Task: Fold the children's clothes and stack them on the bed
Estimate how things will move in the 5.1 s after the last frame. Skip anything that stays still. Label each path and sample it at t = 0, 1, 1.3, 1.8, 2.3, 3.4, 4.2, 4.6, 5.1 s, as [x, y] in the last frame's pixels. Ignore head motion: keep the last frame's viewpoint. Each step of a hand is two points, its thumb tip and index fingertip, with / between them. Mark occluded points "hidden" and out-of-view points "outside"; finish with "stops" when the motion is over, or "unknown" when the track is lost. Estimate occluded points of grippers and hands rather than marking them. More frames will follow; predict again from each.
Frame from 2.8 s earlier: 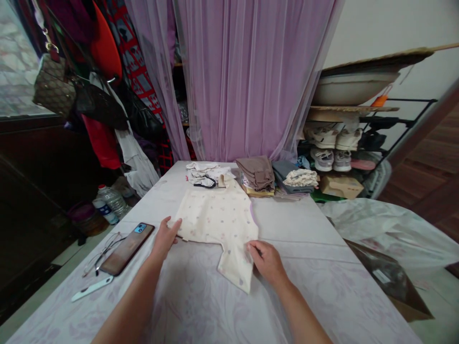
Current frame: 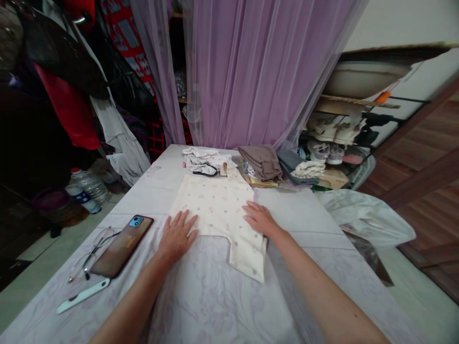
left hand: [194, 229]/[196, 216] [234, 229]/[236, 228] [230, 217]/[228, 214] [194, 233]/[199, 224] [177, 220]/[179, 220] [181, 212]/[174, 199] [182, 215]/[179, 205] stops
right hand: [245, 216]/[242, 208] [274, 229]/[272, 234] [271, 206]/[268, 204] [260, 209]/[253, 203] [263, 186]/[259, 185] [264, 213]/[261, 201] [265, 212]/[259, 203] [255, 185]/[253, 182] [250, 191]/[247, 181]

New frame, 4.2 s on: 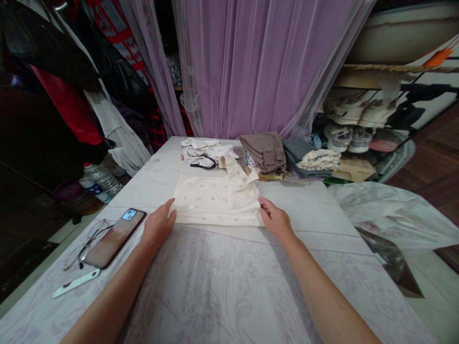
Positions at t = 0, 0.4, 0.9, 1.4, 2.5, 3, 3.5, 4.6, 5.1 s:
cream patterned child's long-sleeve shirt: [217, 199] [219, 199] [216, 199] [215, 199] [220, 198] [217, 197] [218, 197] [220, 197] [227, 198]
left hand: [173, 210]/[173, 200] [174, 210]/[173, 201] [173, 209]/[171, 201] [174, 204]/[172, 196] [177, 203]/[173, 194] [205, 219]/[208, 208] [195, 220]/[195, 206] [205, 193]/[202, 187] [228, 166]/[227, 164]
right hand: [263, 209]/[258, 198] [254, 179]/[252, 175] [248, 185]/[246, 175] [256, 198]/[255, 199] [265, 214]/[261, 205] [236, 220]/[231, 208] [239, 227]/[236, 213] [251, 221]/[248, 214] [251, 221]/[247, 213]

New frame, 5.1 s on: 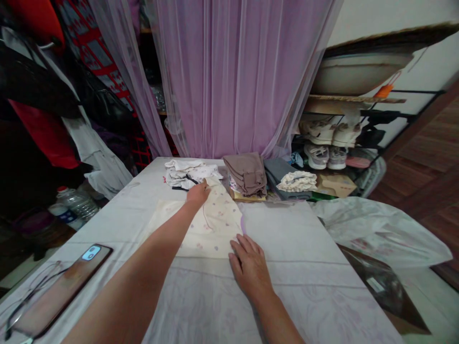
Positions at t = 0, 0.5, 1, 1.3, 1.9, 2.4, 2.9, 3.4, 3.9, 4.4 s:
cream patterned child's long-sleeve shirt: [208, 226] [199, 227] stops
left hand: [210, 189]/[209, 187] [177, 209]/[177, 208] [158, 233]/[163, 233] [159, 228]/[165, 220] [160, 234]/[162, 223] [178, 245]/[184, 234] [187, 244]/[190, 228] [175, 242]/[178, 226] [166, 258]/[168, 250] [159, 253]/[161, 253]
right hand: [233, 253]/[230, 243] [238, 251]/[236, 244] [244, 250]/[238, 235] [247, 253]/[236, 240] [243, 255]/[233, 250] [239, 256]/[232, 250] [192, 242]/[193, 227] [226, 243]/[226, 229] [246, 259]/[242, 251] [244, 252]/[241, 251]

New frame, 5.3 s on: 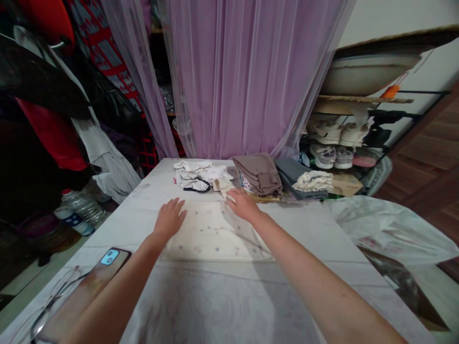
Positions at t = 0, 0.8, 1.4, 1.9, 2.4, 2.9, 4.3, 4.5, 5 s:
cream patterned child's long-sleeve shirt: [214, 230] [210, 236] [212, 237] [215, 237] [217, 239] [216, 237] [219, 238] [216, 238] [220, 237]
left hand: [185, 210]/[184, 202] [172, 212]/[178, 211] [186, 234]/[192, 221] [214, 237]/[218, 232] [206, 226]/[208, 229] [180, 216]/[182, 212] [194, 228]/[197, 217] [227, 238]/[239, 225] [235, 239]/[235, 235]
right hand: [230, 201]/[226, 194] [226, 199]/[226, 200] [237, 232]/[234, 236] [254, 236]/[242, 228] [259, 235]/[248, 233] [251, 217]/[255, 216] [255, 230]/[248, 228] stops

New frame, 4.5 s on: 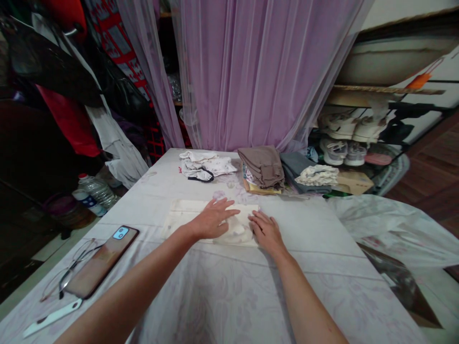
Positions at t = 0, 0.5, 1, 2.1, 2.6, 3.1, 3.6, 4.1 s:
left hand: [226, 223]/[238, 213] [233, 224]/[233, 220] [204, 197]/[194, 200] [188, 209]/[185, 213] [194, 209]/[190, 203] [218, 227]/[221, 216] [210, 221]/[206, 208] [211, 223]/[205, 208]
right hand: [253, 223]/[247, 218] [253, 221]/[247, 218] [252, 217]/[249, 216] [246, 211]/[246, 215] [246, 212]/[246, 215] [243, 213]/[237, 205] [233, 228]/[230, 215] [217, 221]/[215, 210]

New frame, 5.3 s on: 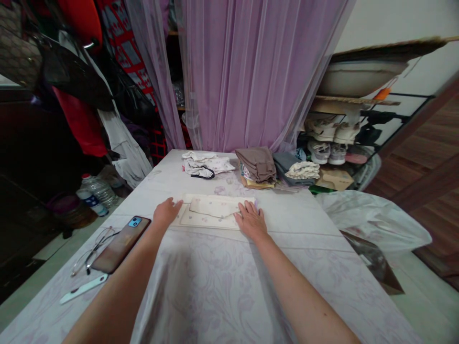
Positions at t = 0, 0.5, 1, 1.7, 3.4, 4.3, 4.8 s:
cream patterned child's long-sleeve shirt: [214, 213] [216, 212] [217, 213] [236, 207] [227, 205] [240, 208] [243, 210]
left hand: [181, 201]/[173, 200] [184, 205]/[179, 208] [192, 205]/[188, 204] [245, 196]/[242, 192] [220, 212]/[219, 199] [232, 226]/[227, 201] [231, 225]/[232, 210]
right hand: [236, 214]/[239, 204] [263, 216]/[258, 208] [226, 198]/[221, 194] [248, 189]/[234, 192] unknown

